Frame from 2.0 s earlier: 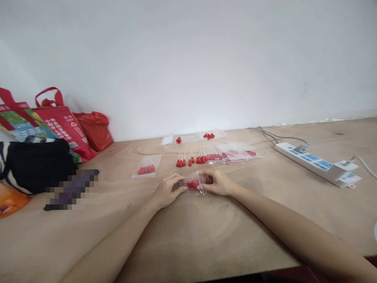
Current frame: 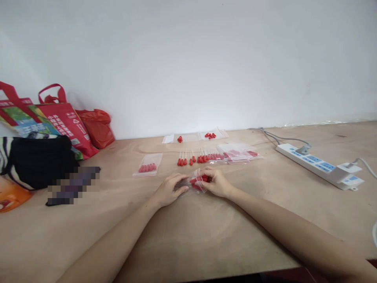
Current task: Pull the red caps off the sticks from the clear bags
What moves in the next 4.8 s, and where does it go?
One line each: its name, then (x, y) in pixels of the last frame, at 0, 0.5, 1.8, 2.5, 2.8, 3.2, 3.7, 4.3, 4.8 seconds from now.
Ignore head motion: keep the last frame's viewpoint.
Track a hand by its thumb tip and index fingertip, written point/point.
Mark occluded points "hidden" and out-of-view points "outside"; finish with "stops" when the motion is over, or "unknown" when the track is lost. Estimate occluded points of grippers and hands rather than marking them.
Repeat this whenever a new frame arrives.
clear zip bag: (192, 184) (193, 184) (192, 185) (192, 184) (191, 185) (192, 184) (197, 188) (189, 190) (188, 192)
bunch of red-capped sticks: (201, 179) (212, 167) (189, 157) (189, 159) (189, 159) (189, 159) hidden hidden hidden
bunch of red-capped sticks: hidden (195, 187) (194, 186) (196, 187) (200, 185) (213, 164) (198, 150) (198, 158) (197, 158)
left hand: (187, 187)/(190, 178) (187, 187)/(189, 179) (187, 189)/(189, 180) (187, 189)/(189, 178) (188, 189)/(190, 178) (187, 189)/(187, 170) (190, 197)/(197, 185) (175, 175)/(175, 179) (175, 179)/(172, 180)
right hand: (198, 182)/(197, 178) (214, 165)/(216, 164) (190, 155)/(192, 153) (197, 194)/(199, 186) (202, 192)/(201, 188) (216, 165)/(215, 163) (198, 150)/(195, 148) (202, 161)/(204, 164) (203, 177)/(207, 182)

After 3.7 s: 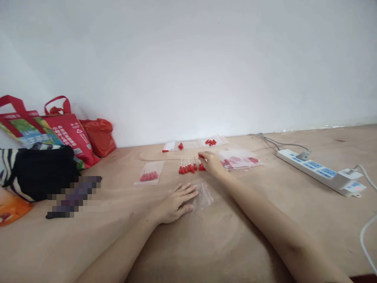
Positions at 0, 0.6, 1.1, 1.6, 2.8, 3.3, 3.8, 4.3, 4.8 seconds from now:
clear zip bag: (200, 197) (192, 199) (191, 201) (234, 156) hidden hidden hidden hidden hidden
clear zip bag: (150, 173) (150, 173) (150, 173) (150, 173) (150, 173) (150, 173) (153, 171) (161, 189) (194, 196)
bunch of red-capped sticks: (200, 157) (200, 166) (199, 165) hidden hidden hidden hidden hidden hidden
single red-capped stick: (166, 151) (166, 151) (166, 151) (166, 151) (166, 147) (174, 167) (179, 169) stops
left hand: (193, 207)/(200, 194) (177, 184)/(178, 187) (177, 187)/(175, 189) (177, 184)/(173, 177) (165, 150)/(166, 149) (177, 167)/(174, 170) (155, 177)/(150, 169) (163, 203)/(162, 191) (196, 215)/(198, 198)
right hand: (200, 157)/(197, 155) (204, 168)/(206, 171) (205, 185)/(210, 190) (244, 155)/(250, 152) (221, 169)/(219, 168) (221, 170)/(221, 169) (232, 163)/(230, 160) (247, 150)/(251, 152) unknown

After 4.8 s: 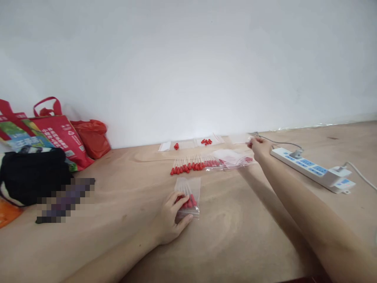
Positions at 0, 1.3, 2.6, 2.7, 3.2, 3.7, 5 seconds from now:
clear zip bag: (188, 197) (191, 202) (190, 196) (190, 195) (190, 195) (194, 192) (189, 189)
stack of empty clear bags: (230, 156) (196, 171) (154, 171) (155, 171) (154, 173) (151, 174) (151, 174)
left hand: (189, 216)/(191, 199) (189, 169)/(189, 166) (156, 167)/(153, 164) (157, 168)/(154, 162) (152, 171)/(145, 164) (193, 205)/(195, 208) (192, 203)/(191, 204)

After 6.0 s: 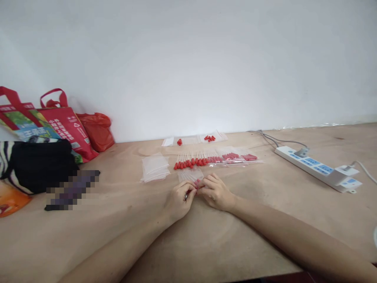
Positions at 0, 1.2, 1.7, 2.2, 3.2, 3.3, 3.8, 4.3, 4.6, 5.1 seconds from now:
clear zip bag: (193, 182) (196, 191) (195, 190) stops
bunch of red-capped sticks: hidden hidden (200, 190) (202, 188) (213, 174) (220, 172) (201, 151) (183, 161) (188, 161) (188, 161)
left hand: (194, 190)/(196, 194) (192, 197)/(197, 183) (193, 196)/(195, 182) (193, 197)/(195, 184) (192, 195)/(193, 184) (192, 195)/(193, 184) (191, 195)/(192, 184) (190, 195)/(191, 185) (190, 196)/(191, 186) (191, 195)/(194, 183)
right hand: (200, 191)/(198, 195) (207, 193)/(199, 182) (201, 199)/(196, 183) (203, 199)/(204, 190) (217, 177)/(215, 172) (223, 170)/(222, 167) (198, 151)/(199, 148) (180, 165)/(178, 156) (193, 160)/(193, 157) (202, 188)/(202, 184)

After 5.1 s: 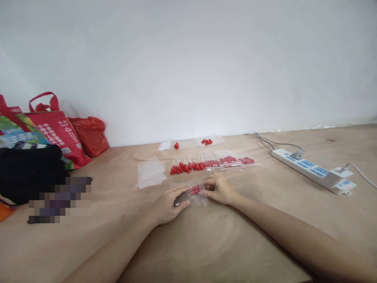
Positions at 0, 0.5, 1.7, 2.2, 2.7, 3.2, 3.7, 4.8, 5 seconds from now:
clear zip bag: (191, 195) (196, 195) (185, 198) (147, 160) (147, 171) hidden hidden hidden hidden
bunch of red-capped sticks: (194, 190) (199, 193) (224, 170) (214, 166) (190, 160) (191, 165) hidden hidden hidden
clear bag of red-capped sticks: (228, 160) (228, 160) (228, 160) (228, 160) (228, 160) (228, 160) (228, 161) (195, 201) (193, 206)
left hand: (189, 202)/(192, 189) (188, 199)/(192, 186) (176, 194)/(173, 193) (137, 172)/(140, 168) (137, 176)/(134, 172) (176, 194)/(179, 186) (179, 198)/(183, 188) (195, 204)/(196, 185) (194, 196)/(200, 183)
right hand: (200, 194)/(200, 190) (202, 198)/(203, 190) (227, 174)/(226, 170) (219, 165)/(220, 163) (190, 161)/(187, 158) (198, 164)/(199, 161) (224, 165)/(222, 162) (199, 191)/(200, 182) (198, 196)/(200, 181)

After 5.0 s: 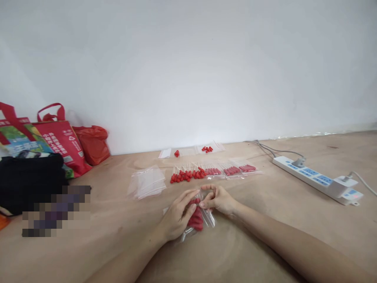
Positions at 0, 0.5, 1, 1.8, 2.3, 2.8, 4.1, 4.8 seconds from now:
clear bag of red-capped sticks: (194, 217) (193, 224) (190, 224) (188, 220) (188, 220) (189, 221) (194, 211) (193, 213)
clear bag of red-capped sticks: (213, 171) (213, 171) (213, 171) (213, 171) (213, 171) (213, 171) (213, 170) (225, 170)
left hand: (195, 206)/(201, 192) (195, 209)/(204, 208) (193, 208)/(200, 207) (188, 202)/(193, 204) (188, 202)/(194, 205) (193, 205)/(198, 209) (193, 230)/(196, 200) (194, 230)/(195, 202)
right hand: (199, 206)/(201, 190) (197, 214)/(198, 192) (200, 208)/(196, 191) (202, 212)/(196, 210) (200, 208)/(197, 212) (203, 207)/(199, 210) (221, 176)/(217, 174) (229, 170)/(229, 172)

